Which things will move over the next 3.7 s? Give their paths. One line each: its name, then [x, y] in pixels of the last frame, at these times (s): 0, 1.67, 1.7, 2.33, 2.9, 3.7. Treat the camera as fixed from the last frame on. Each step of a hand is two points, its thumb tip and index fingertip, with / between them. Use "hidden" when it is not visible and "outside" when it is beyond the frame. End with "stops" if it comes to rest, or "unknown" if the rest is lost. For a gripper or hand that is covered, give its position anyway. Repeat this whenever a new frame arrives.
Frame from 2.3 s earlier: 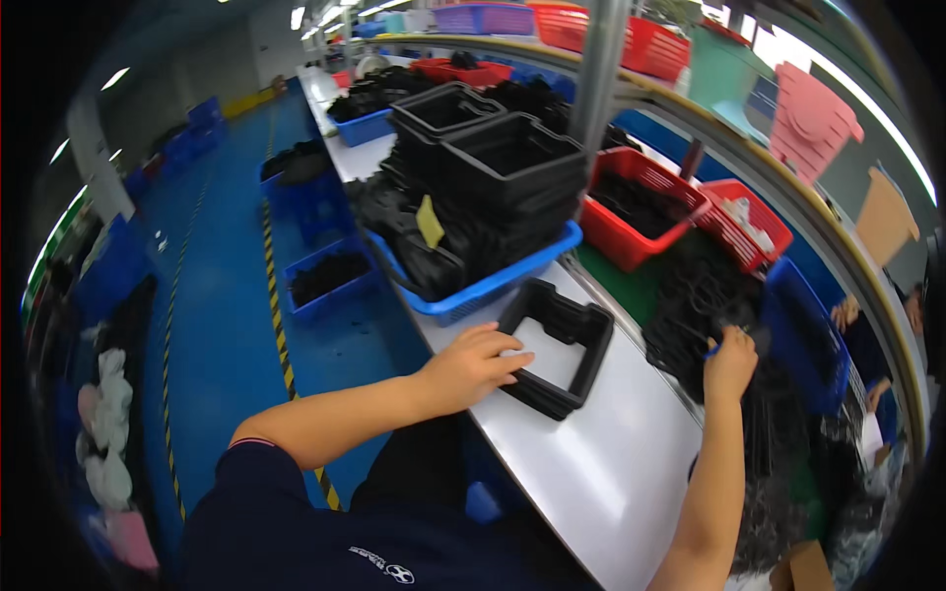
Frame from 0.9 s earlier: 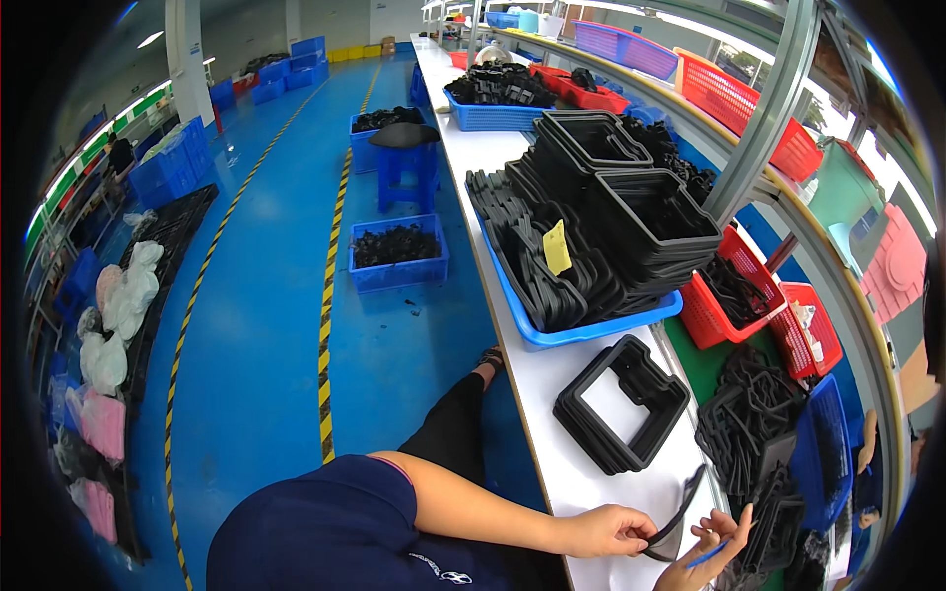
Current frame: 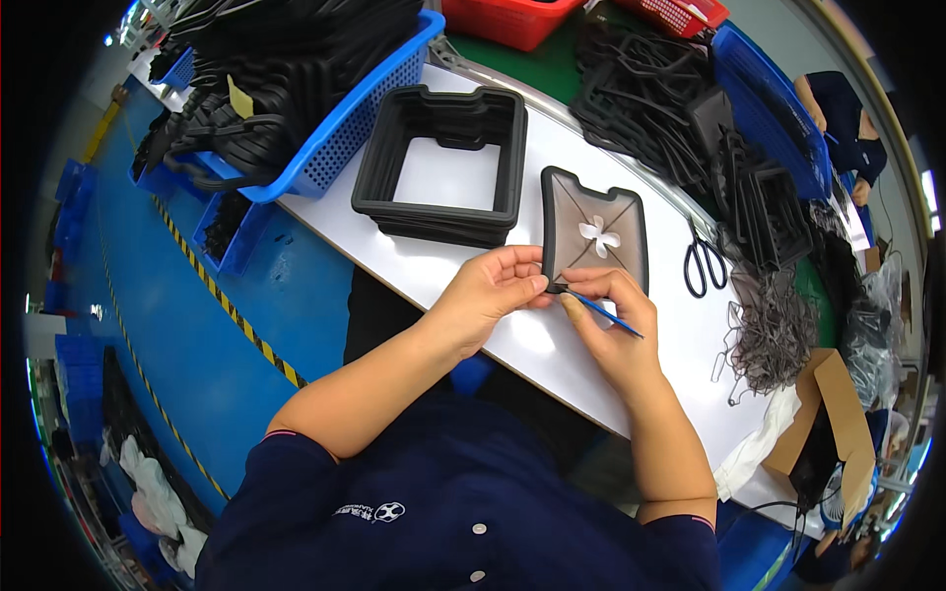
blue-handled trimming tool: [603, 312] [802, 310] [797, 304] [709, 293] [680, 226] [526, 107]
black notched rubber gasket: [594, 236] [622, 310] [622, 319] [632, 307] [553, 204] [443, 162]
left hand: [543, 278]/[550, 257] [569, 366]/[582, 336] [567, 359]/[579, 333] [582, 332]/[587, 300] [471, 243]/[469, 173] [398, 157]/[377, 124]
right hand: [565, 302]/[575, 290] [799, 288]/[805, 293] [795, 282]/[801, 287] [698, 270]/[696, 273] [637, 207]/[645, 189] [483, 114]/[508, 65]

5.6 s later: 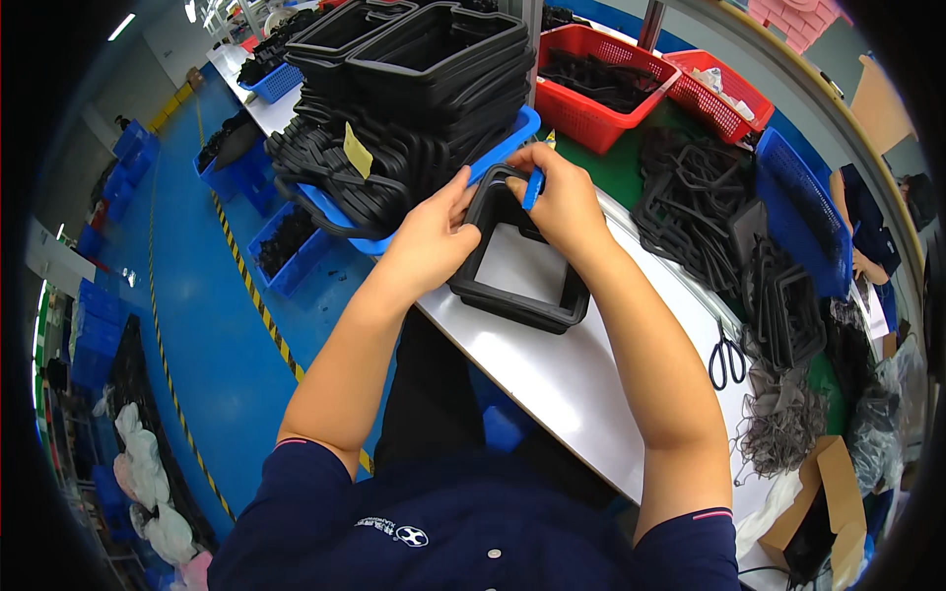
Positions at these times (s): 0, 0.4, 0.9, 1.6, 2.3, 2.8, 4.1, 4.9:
blue-handled trimming tool: [534, 186] [647, 228] [595, 286] [744, 263] [665, 431] [666, 403] hidden [771, 386]
translucent gray rubber film: hidden hidden hidden hidden [634, 368] [636, 353] [641, 353] [710, 363]
left hand: [475, 220]/[474, 177] [458, 282]/[438, 232] [474, 289]/[458, 237] [550, 427]/[575, 417] [615, 374]/[621, 375] [605, 380]/[611, 360] [584, 373]/[597, 362] [581, 393]/[592, 381]
right hand: [510, 184]/[516, 162] [617, 206]/[628, 193] [563, 272]/[596, 235] [743, 252]/[751, 236] [656, 418]/[647, 389] [635, 383]/[641, 370] unknown

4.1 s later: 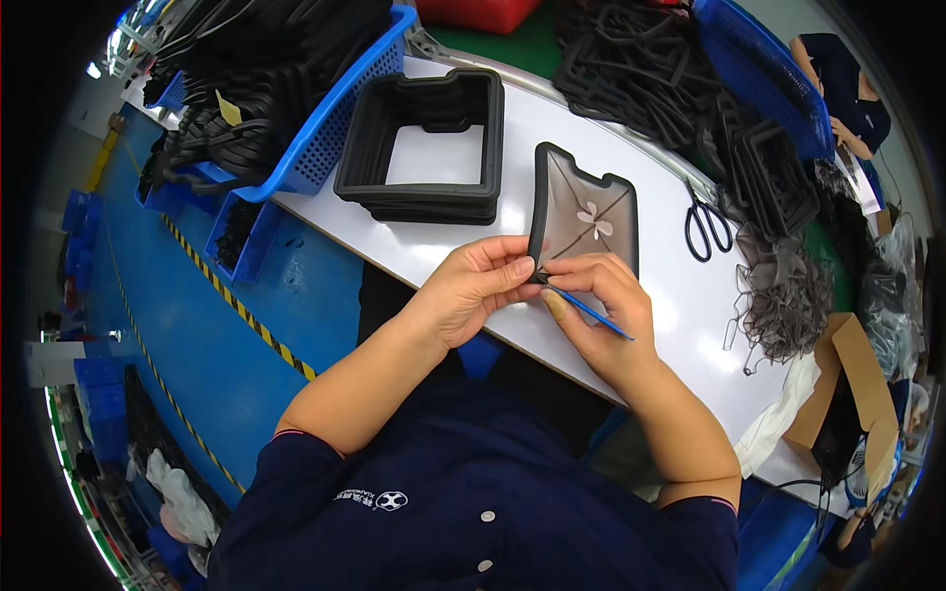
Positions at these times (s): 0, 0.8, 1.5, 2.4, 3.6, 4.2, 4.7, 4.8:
blue-handled trimming tool: hidden [765, 247] [783, 258] [675, 141] [725, 103] [689, 119] [746, 152] [789, 171]
black notched rubber gasket: [585, 222] [597, 255] [639, 277] [506, 131] [421, 134] stops
black notched rubber gasket: hidden hidden hidden hidden hidden hidden [753, 131] [762, 160]
translucent gray rubber film: [591, 223] [684, 226] [749, 212] hidden hidden hidden hidden hidden
left hand: [525, 259]/[542, 245] [521, 283]/[535, 266] [558, 319]/[544, 272] [421, 158]/[418, 95] [456, 302]/[473, 294] [508, 303]/[520, 295] [509, 297]/[522, 288] [517, 295]/[530, 286]

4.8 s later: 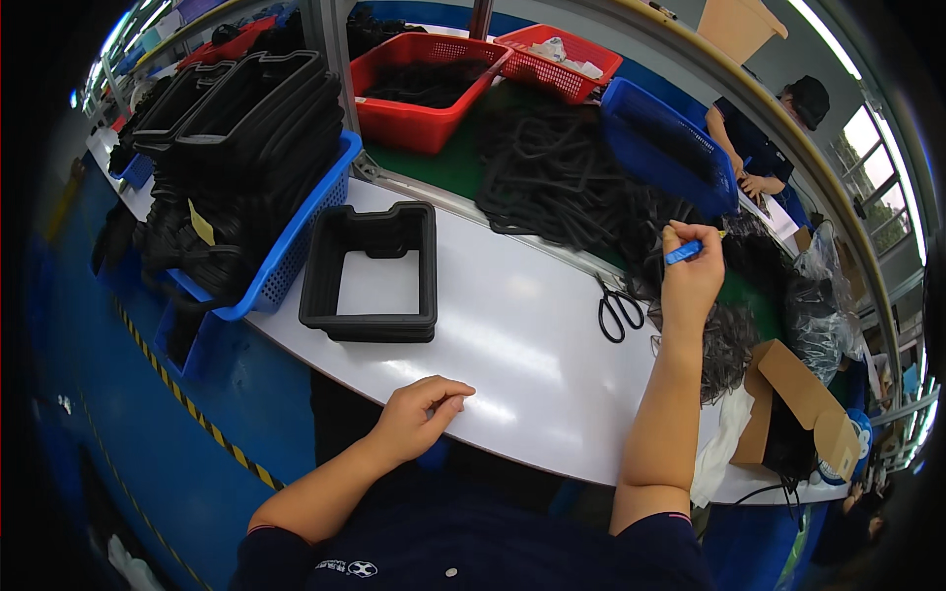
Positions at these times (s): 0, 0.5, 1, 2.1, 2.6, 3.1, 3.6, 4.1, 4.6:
blue-handled trimming tool: [686, 251] [732, 352] [683, 313] [536, 365] [521, 374] [580, 357] [765, 344] [716, 330] [624, 338]
black notched rubber gasket: [661, 248] [612, 322] [579, 365] [514, 312] [508, 312] [506, 321] [478, 395] [553, 400] [547, 389]
torn translucent rubber film: hidden [610, 325] [578, 367] [513, 313] [508, 315] [522, 311] hidden hidden hidden
left hand: [461, 402]/[470, 393] [558, 439]/[553, 362] [501, 374]/[501, 346] [471, 352]/[474, 344] [466, 354]/[468, 343] [462, 365]/[465, 355] [416, 427]/[415, 412] [494, 415]/[494, 384] [506, 416]/[521, 380]
right hand: [669, 228]/[678, 233] [702, 309]/[727, 304] [652, 294]/[663, 281] [507, 361]/[504, 339] [492, 377]/[495, 364] [562, 324]/[568, 318] [756, 327]/[759, 332] [701, 307]/[690, 304] [591, 348]/[608, 330]

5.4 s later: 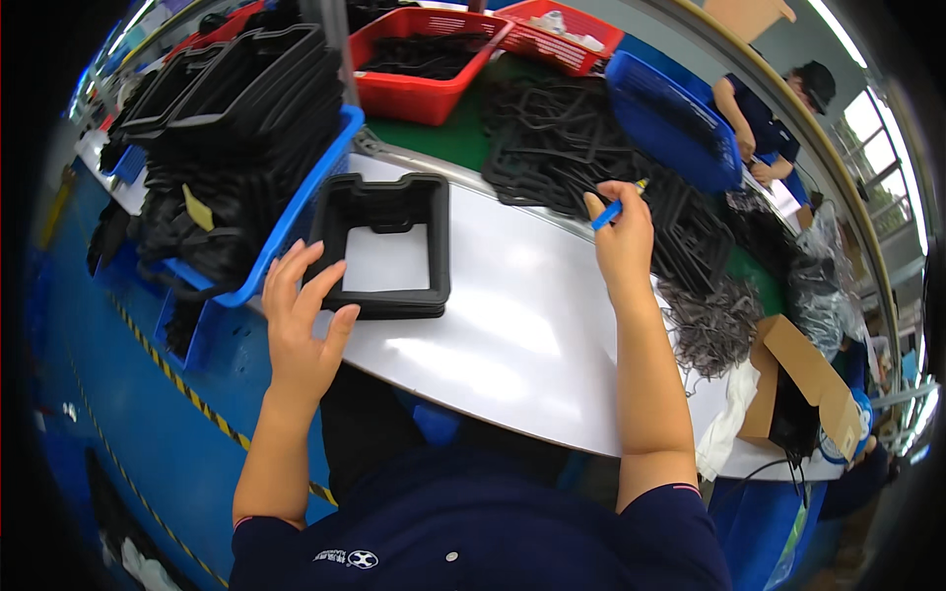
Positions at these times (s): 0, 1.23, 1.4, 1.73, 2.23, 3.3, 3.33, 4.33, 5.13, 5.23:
blue-handled trimming tool: [609, 213] [603, 306] [597, 302] [652, 286] [500, 236] [690, 257] [694, 258] [622, 296] [607, 250] [627, 267]
black notched rubber gasket: hidden [541, 299] [538, 298] [541, 268] [384, 239] [384, 239] [384, 239] [384, 239] hidden hidden
black notched rubber gasket: hidden hidden hidden hidden hidden hidden hidden [569, 281] [378, 238] [378, 238]
left hand: [346, 297]/[337, 263] [502, 327]/[487, 302] [508, 333]/[495, 301] [485, 344]/[473, 282] [316, 260]/[307, 233] [452, 384]/[453, 380] [462, 386]/[464, 382] [535, 326]/[520, 270] [311, 299]/[296, 259] [368, 353]/[365, 319]
right hand: [587, 202]/[604, 193] [581, 308]/[600, 298] [580, 309]/[597, 294] [610, 280]/[637, 262] [452, 228]/[477, 210] [680, 238]/[689, 237] [684, 236]/[691, 237] [606, 298]/[620, 280] [578, 241]/[600, 233] [608, 261]/[627, 253]

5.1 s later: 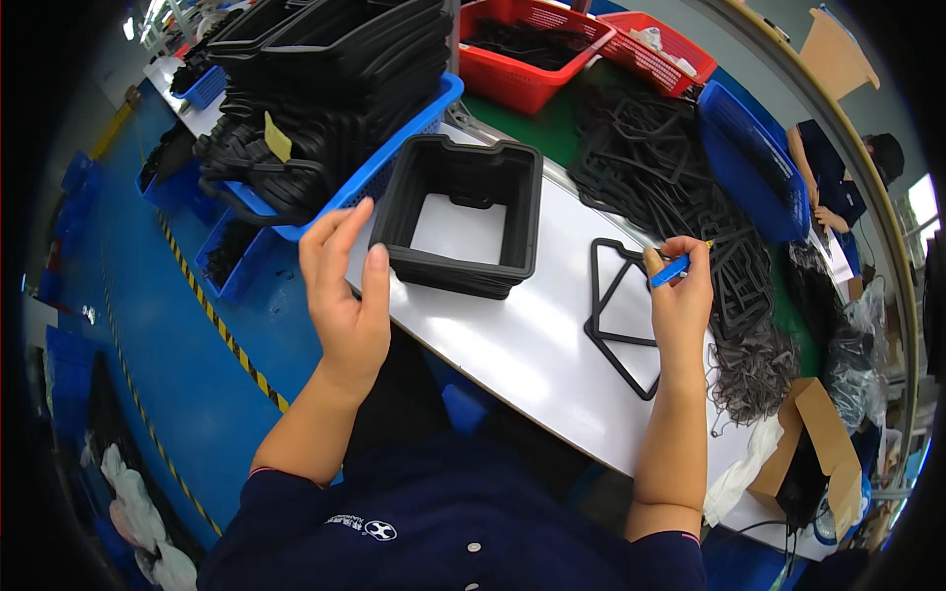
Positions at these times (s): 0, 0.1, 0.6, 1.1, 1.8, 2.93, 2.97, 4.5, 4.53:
blue-handled trimming tool: [671, 269] [685, 290] [694, 301] [801, 342] [670, 258] [539, 116] [542, 120] [719, 273] [723, 273]
black notched rubber gasket: [636, 294] [633, 294] [635, 295] [638, 300] [460, 201] hidden hidden hidden hidden
black notched rubber gasket: [636, 327] [636, 327] [636, 327] [636, 327] [633, 327] [463, 180] [457, 194] [468, 198] [468, 198]
left hand: [376, 250]/[369, 207] [424, 316]/[430, 281] [567, 359]/[582, 327] [554, 350]/[501, 234] [387, 242]/[389, 200] [405, 226]/[390, 165] [395, 227]/[379, 171] [425, 349]/[418, 321] [446, 352]/[450, 330]
right hand: [646, 254]/[668, 251] [667, 281]/[688, 277] [675, 298]/[691, 290] [746, 300]/[809, 285] [645, 250]/[664, 246] [530, 122]/[551, 95] [524, 126]/[550, 103] [706, 264]/[729, 264] [709, 262]/[732, 263]

